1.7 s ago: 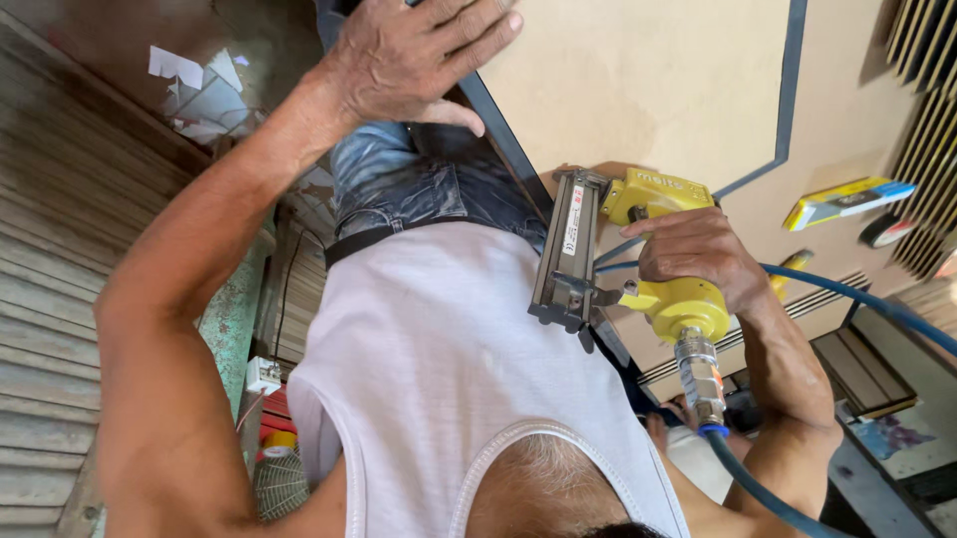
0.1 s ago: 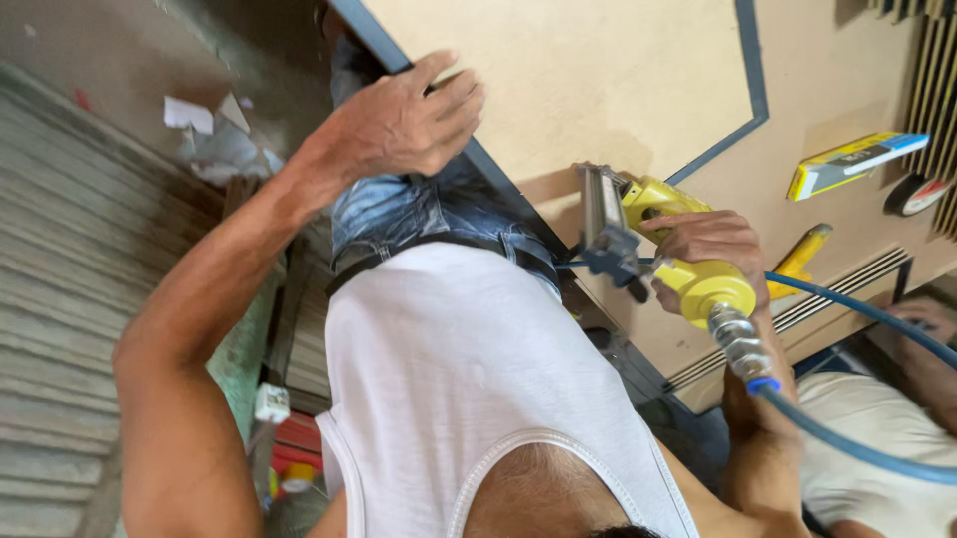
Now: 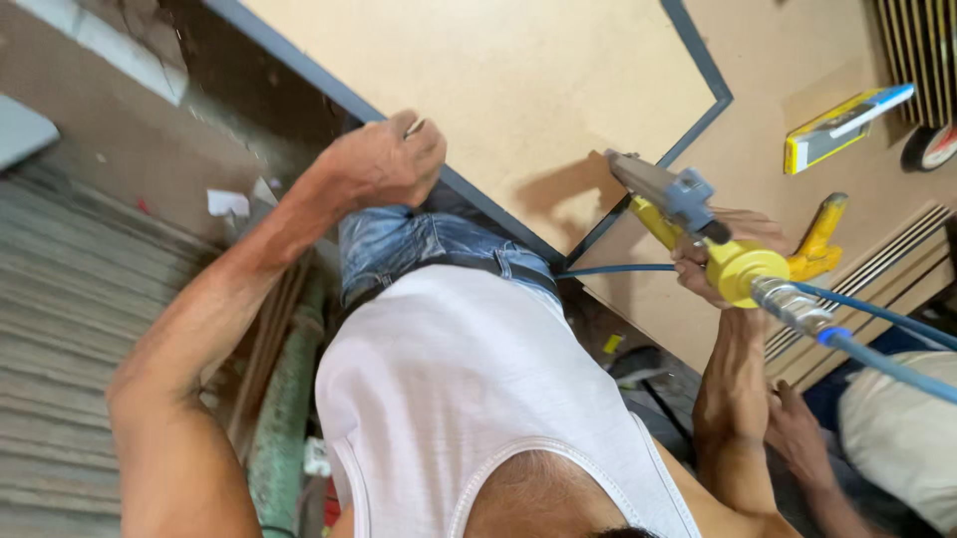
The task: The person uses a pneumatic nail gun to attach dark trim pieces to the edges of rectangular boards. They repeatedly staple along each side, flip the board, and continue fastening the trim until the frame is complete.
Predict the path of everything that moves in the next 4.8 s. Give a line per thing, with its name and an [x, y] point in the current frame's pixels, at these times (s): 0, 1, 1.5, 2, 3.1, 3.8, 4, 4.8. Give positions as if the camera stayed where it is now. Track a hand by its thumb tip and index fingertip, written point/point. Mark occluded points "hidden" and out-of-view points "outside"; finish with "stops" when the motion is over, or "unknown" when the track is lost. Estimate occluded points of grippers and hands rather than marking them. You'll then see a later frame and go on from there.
yellow pneumatic nail gun with blue hose: [695, 236] [646, 270] [655, 278] [651, 274] [637, 284] [604, 337] [621, 328] [566, 253]
dark-trimmed board with calligraphy front: [501, 90] outside outside hidden hidden hidden hidden hidden
dark-trimmed rectangular board: hidden [500, 37] [500, 37] [500, 37] [500, 37] [483, 26] [473, 14] [461, 18]
right hand: [677, 260]/[699, 259] [636, 272]/[643, 279] [655, 278]/[663, 283] [644, 274]/[655, 283] [627, 289]/[646, 292] [582, 354]/[600, 355] [597, 345]/[604, 351] [548, 242]/[563, 251]

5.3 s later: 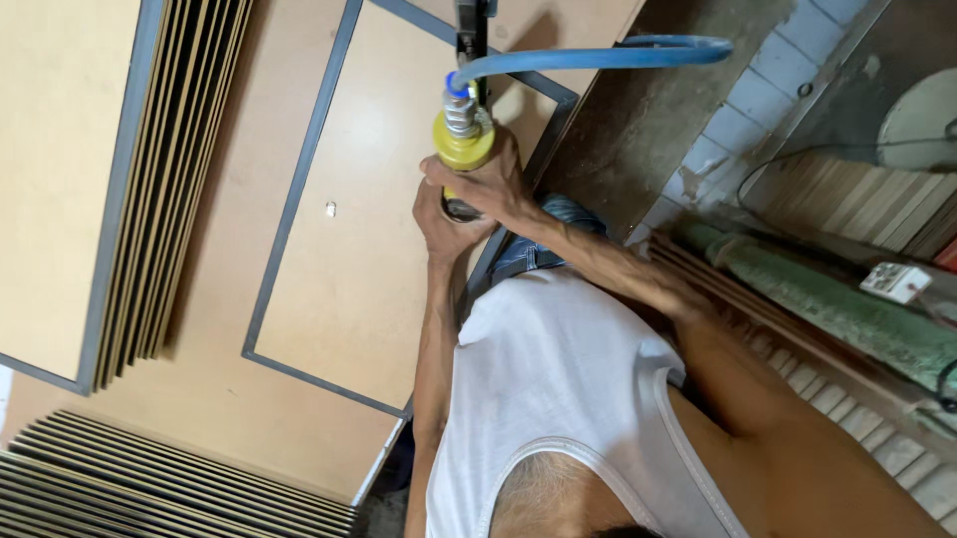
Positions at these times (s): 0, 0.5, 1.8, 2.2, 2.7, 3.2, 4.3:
yellow pneumatic nail gun with blue hose: [465, 127] [447, 128] [365, 61] [364, 53] [458, 58] outside [404, 25]
dark-trimmed rectangular board: [401, 217] [401, 217] [401, 217] [401, 217] [400, 207] [392, 224] [404, 253]
left hand: [502, 200]/[452, 155] [452, 203]/[429, 140] [391, 136]/[343, 86] [385, 143]/[343, 97] [318, 203]/[297, 194] [318, 175]/[297, 178] [344, 154]/[321, 172]
right hand: [432, 167]/[439, 151] [428, 161]/[433, 137] [331, 101]/[338, 63] [321, 99]/[336, 56] [449, 100]/[442, 82] outside [415, 28]/[416, 24]

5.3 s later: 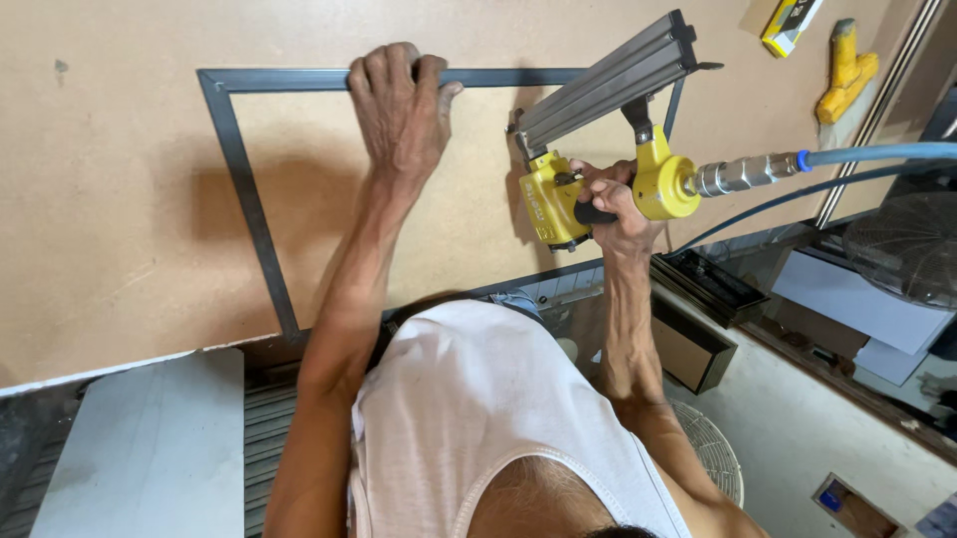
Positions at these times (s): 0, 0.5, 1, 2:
yellow pneumatic nail gun with blue hose: [606, 164] [548, 144] [542, 143] [367, 73]
dark-trimmed rectangular board: [456, 194] [446, 183] [441, 181] [412, 211]
left hand: [464, 90]/[442, 65] [432, 81]/[407, 63] [429, 81]/[407, 64] [311, 217]/[276, 208]
right hand: [609, 191]/[615, 178] [547, 175]/[558, 156] [539, 169]/[549, 151] [396, 91]/[403, 89]

